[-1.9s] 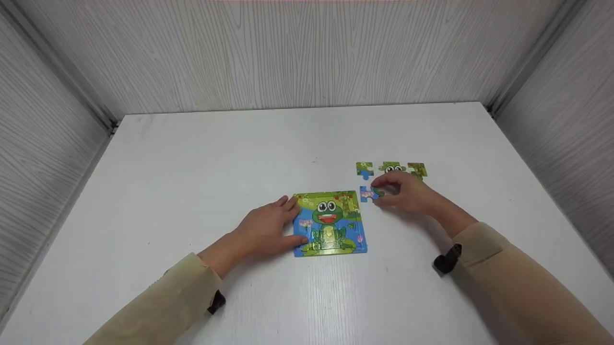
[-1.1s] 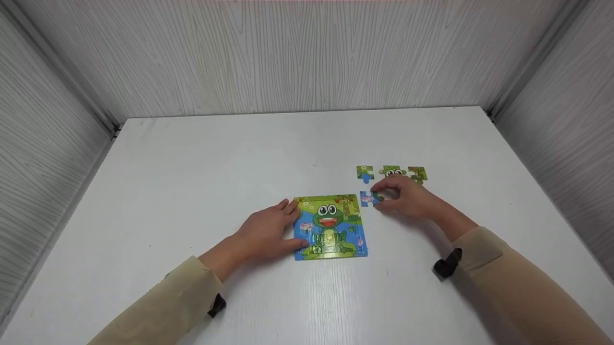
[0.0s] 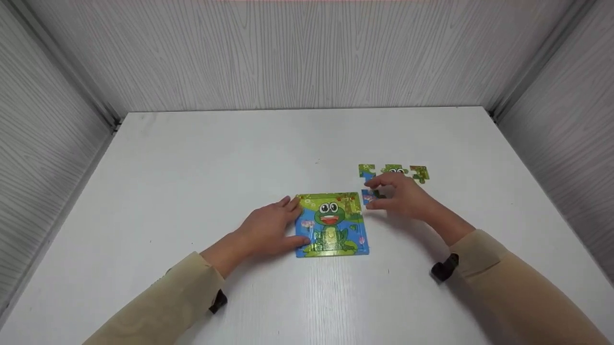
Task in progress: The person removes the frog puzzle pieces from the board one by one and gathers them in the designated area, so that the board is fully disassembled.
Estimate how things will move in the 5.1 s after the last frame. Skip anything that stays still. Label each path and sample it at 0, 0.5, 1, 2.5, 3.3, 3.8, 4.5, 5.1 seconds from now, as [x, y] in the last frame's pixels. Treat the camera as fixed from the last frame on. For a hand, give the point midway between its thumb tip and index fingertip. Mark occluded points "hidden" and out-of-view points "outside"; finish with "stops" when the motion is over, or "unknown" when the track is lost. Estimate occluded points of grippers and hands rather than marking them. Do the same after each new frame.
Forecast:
right hand: [361, 192] [331, 206] [325, 215] stops

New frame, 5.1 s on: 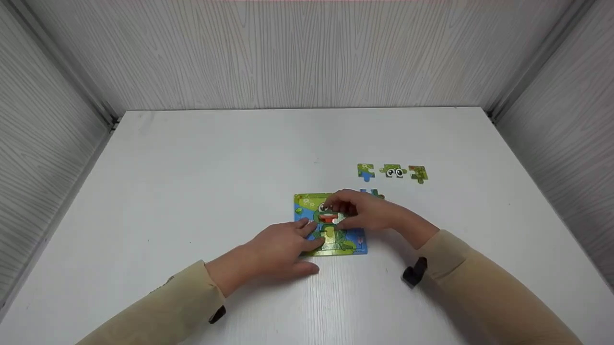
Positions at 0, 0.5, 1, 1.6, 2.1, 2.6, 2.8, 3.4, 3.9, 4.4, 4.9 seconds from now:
frog mouth puzzle piece: [328, 218] [328, 218] [328, 218] [345, 202] [378, 193] [396, 193] stops
right hand: [327, 212] [326, 213] [324, 213] [342, 195] [377, 186] [396, 186] [398, 188] [399, 190] [400, 191] [399, 188] [372, 192]

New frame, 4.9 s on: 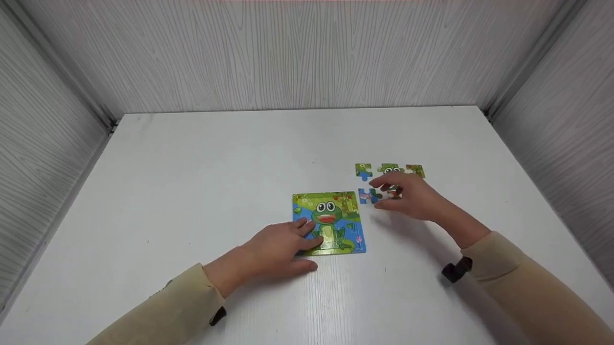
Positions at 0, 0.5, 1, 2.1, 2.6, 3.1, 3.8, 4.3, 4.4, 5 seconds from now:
right hand: [369, 191] [345, 204] [336, 216] [336, 217] [336, 217] [336, 219] [337, 217] [337, 217] [338, 217] [346, 206]

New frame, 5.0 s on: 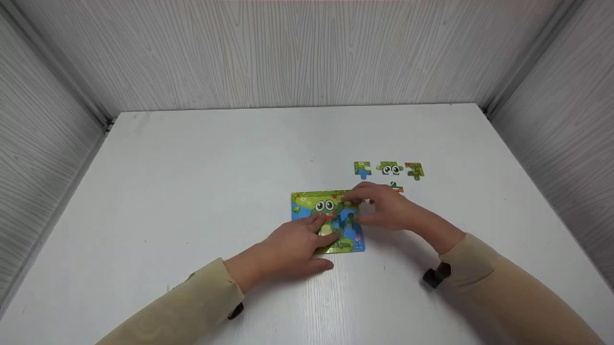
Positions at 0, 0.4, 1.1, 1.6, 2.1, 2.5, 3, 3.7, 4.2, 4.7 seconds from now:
blue and green side puzzle piece: [349, 216] [362, 199] [406, 187] [418, 188] [422, 193] stops
right hand: [345, 205] [361, 194] [405, 179] [419, 181] [421, 187] [421, 188] [420, 188] [414, 182] [367, 191] [319, 218]

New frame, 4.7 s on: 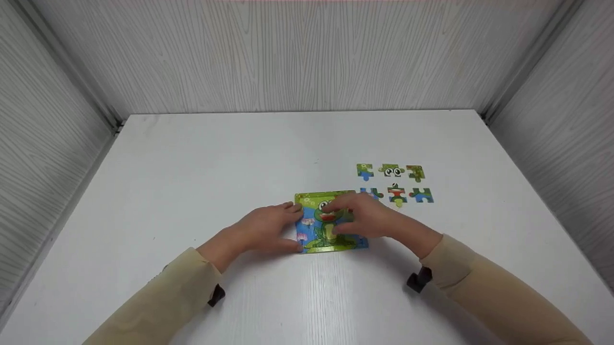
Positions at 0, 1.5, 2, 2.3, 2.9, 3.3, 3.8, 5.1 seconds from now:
right hand: [323, 217] [311, 227] [311, 227] [312, 228] [312, 227] [312, 226] [308, 234] [312, 224]

